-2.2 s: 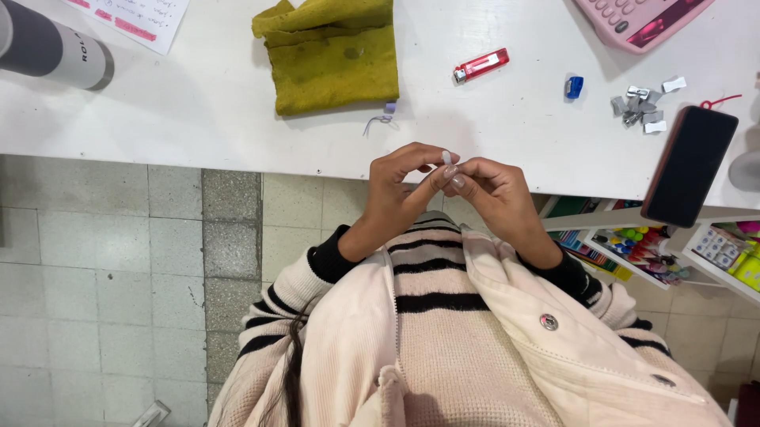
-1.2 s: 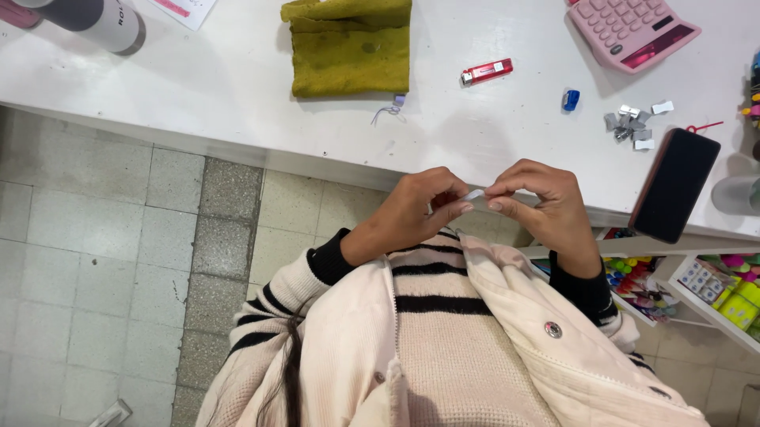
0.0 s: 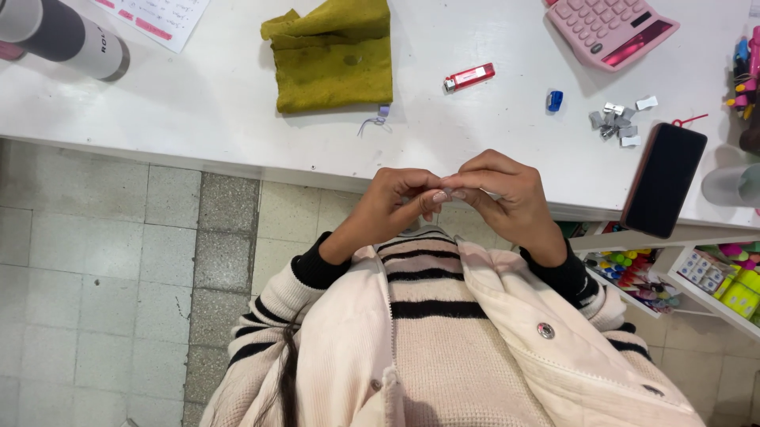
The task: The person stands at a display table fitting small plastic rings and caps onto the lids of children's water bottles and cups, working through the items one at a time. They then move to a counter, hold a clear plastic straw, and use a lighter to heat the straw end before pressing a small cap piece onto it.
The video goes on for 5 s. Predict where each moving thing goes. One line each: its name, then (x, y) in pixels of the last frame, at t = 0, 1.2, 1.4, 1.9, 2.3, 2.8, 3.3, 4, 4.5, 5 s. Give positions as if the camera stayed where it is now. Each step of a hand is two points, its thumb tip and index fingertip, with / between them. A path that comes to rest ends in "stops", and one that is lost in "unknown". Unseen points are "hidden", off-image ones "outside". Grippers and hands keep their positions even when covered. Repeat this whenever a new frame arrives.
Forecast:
translucent plastic straw: hidden (442, 179) (428, 164) (367, 179) (375, 200) (376, 188) (376, 176) (365, 137) (387, 134) (354, 129)
left hand: (443, 196)/(449, 196) (439, 195)/(440, 187) (426, 186)/(424, 183) (369, 189)/(367, 183) (383, 210)/(377, 205) (405, 214)/(399, 214) (379, 194)/(374, 187) (364, 142)/(358, 142) (390, 139)/(385, 134) (354, 132)/(357, 128)
right hand: (454, 193)/(446, 179) (452, 171)/(451, 160) (432, 165)/(429, 148) (374, 175)/(366, 165) (381, 196)/(370, 187) (400, 204)/(393, 198) (423, 126)/(414, 135) (425, 146)/(428, 104) (432, 152)/(431, 128) (395, 197)/(378, 178)

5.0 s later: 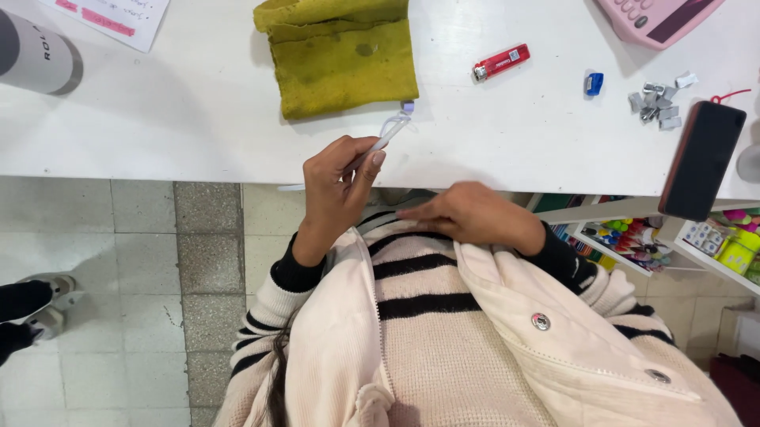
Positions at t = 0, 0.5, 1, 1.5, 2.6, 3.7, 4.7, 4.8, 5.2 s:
translucent plastic straw: (379, 146) (368, 149) (393, 141) (439, 172) (442, 192) (419, 157) (428, 176) (422, 175) (436, 166)
red lighter: (501, 62) (501, 62) (501, 62) (501, 62) (501, 62) (476, 127) (470, 170) (483, 158) (506, 151)
left hand: (381, 151)/(381, 143) (369, 157)/(371, 143) (391, 151)/(401, 136) (425, 180)/(443, 171) (439, 196)/(442, 193) (420, 164)/(425, 154) (408, 183)/(422, 154) (400, 188)/(414, 164) (437, 178)/(433, 162)
right hand: (424, 213)/(403, 194) (465, 162)/(473, 118) (457, 179)/(470, 144) (466, 178)/(466, 142) (453, 196)/(444, 173) (467, 141)/(468, 124) (441, 179)/(431, 167) (451, 178)/(436, 166) (458, 162)/(450, 155)

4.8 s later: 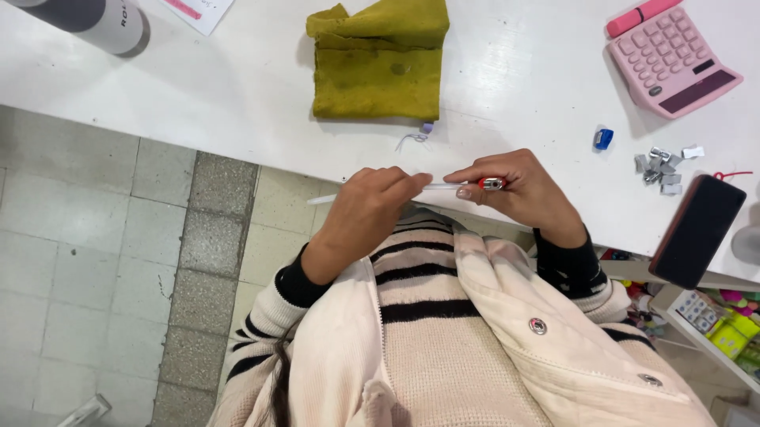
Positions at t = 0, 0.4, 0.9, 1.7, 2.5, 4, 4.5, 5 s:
translucent plastic straw: (432, 187) (446, 181) (420, 148) (440, 165) (377, 125) (454, 174) (458, 168) (463, 171)
red lighter: (490, 183) (516, 179) (515, 167) (515, 147) (508, 180) (500, 180) (502, 175) (508, 179)
left hand: (409, 195)/(427, 175) (445, 192)/(444, 177) (430, 154)/(414, 158) (432, 173)/(445, 152) (443, 181)/(455, 169) (441, 187)/(453, 166) (450, 178)/(457, 156) (453, 181)/(460, 159)
right hand: (458, 196)/(447, 183) (467, 182)/(461, 174) (509, 161)/(494, 178) (489, 144)/(481, 134) (513, 186)/(484, 175) (469, 184)/(507, 157) (469, 178)/(507, 156) (476, 181)/(514, 159)

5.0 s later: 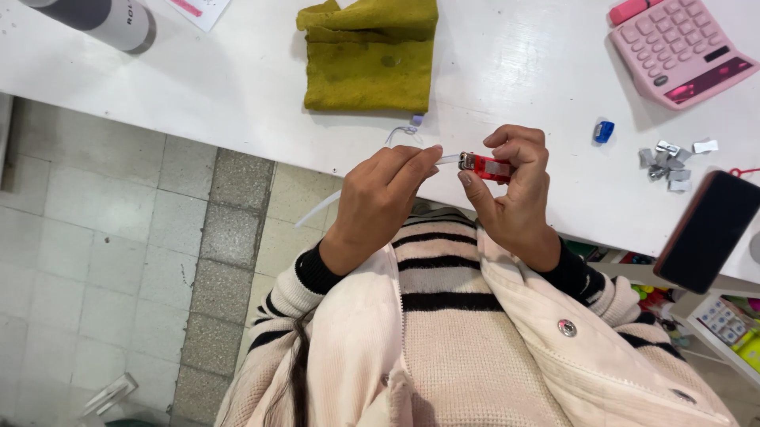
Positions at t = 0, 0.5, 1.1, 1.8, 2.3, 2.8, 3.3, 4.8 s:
translucent plastic straw: (443, 160) (441, 157) (433, 157) (434, 163) (430, 164) (426, 158) (426, 153) (426, 145)
red lighter: (486, 167) (481, 167) (475, 167) (474, 173) (471, 173) (469, 168) (469, 163) (468, 158)
left hand: (435, 171)/(438, 147) (426, 167)/(436, 146) (420, 166)/(428, 143) (421, 170)/(428, 151) (419, 170)/(423, 153) (415, 165)/(418, 148) (415, 160)/(418, 142) (417, 153)/(416, 136)
right hand: (462, 171)/(500, 148) (453, 171)/(496, 148) (447, 170)/(488, 152) (446, 180)/(487, 162) (445, 180)/(486, 161) (442, 174)/(483, 157) (441, 169)/(481, 154) (443, 164)/(479, 151)

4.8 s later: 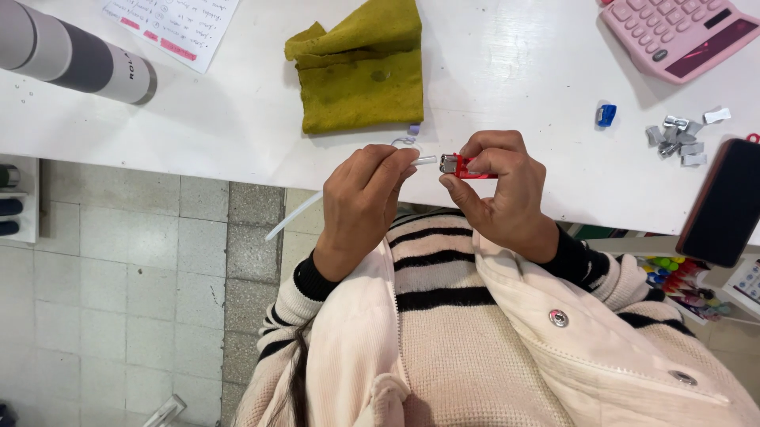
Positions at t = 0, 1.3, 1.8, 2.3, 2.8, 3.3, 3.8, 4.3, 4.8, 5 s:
translucent plastic straw: (422, 160) (421, 171) (416, 174) (423, 175) (421, 175) (425, 182) (427, 184) (408, 173) (370, 156) (365, 156)
red lighter: (465, 166) (464, 173) (457, 176) (465, 174) (466, 177) (468, 183) (471, 184) (507, 124) (480, 116) (471, 113)
left hand: (414, 168)/(411, 153) (414, 181)/(410, 164) (410, 183)/(405, 168) (414, 184)/(412, 170) (415, 180)/(412, 168) (419, 185)/(414, 176) (421, 188)/(416, 181) (403, 179)/(403, 167) (365, 166)/(368, 147) (361, 164)/(360, 147)
right hand: (441, 174)/(475, 159) (440, 179)/(476, 164) (436, 183)/(470, 167) (442, 182)/(477, 165) (444, 183)/(478, 167) (444, 191)/(480, 175) (445, 195)/(481, 178) (481, 138)/(505, 114) (433, 138)/(439, 124) (403, 155)/(402, 143)

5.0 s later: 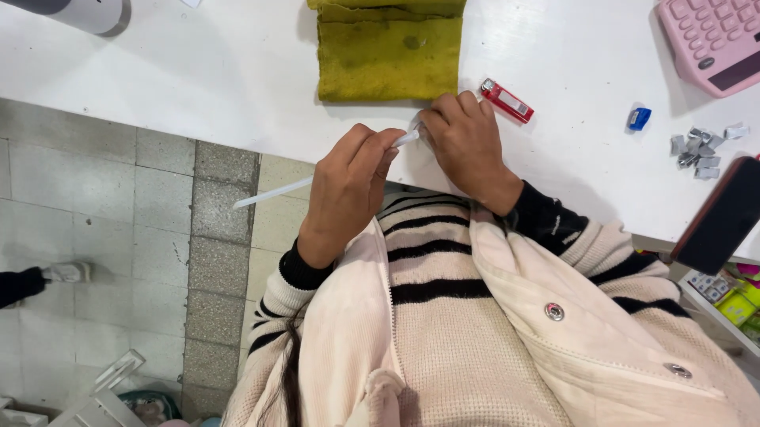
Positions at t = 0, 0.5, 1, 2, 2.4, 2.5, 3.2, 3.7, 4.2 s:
translucent plastic straw: (399, 141) (408, 154) (451, 155) (460, 146) (459, 147) (459, 146) (466, 151) (449, 108) (363, 102)
thin lilac cord loop: (417, 122) (461, 140) (496, 153) (501, 137) (500, 139) (506, 140) (504, 133) (526, 128) (530, 106)
left hand: (392, 149)/(396, 130) (406, 160)/(404, 146) (449, 163)/(447, 145) (459, 155)/(455, 139) (458, 157)/(455, 138) (456, 156)/(454, 137) (460, 160)/(460, 140) (446, 124)/(441, 111) (446, 79)/(444, 63)
right hand: (422, 136)/(423, 123) (464, 145)/(468, 129) (496, 150)/(495, 135) (497, 145)/(507, 135) (497, 146)/(505, 135) (500, 146)/(505, 133) (503, 138)/(507, 126) (517, 131)/(528, 116) (527, 111)/(527, 99)

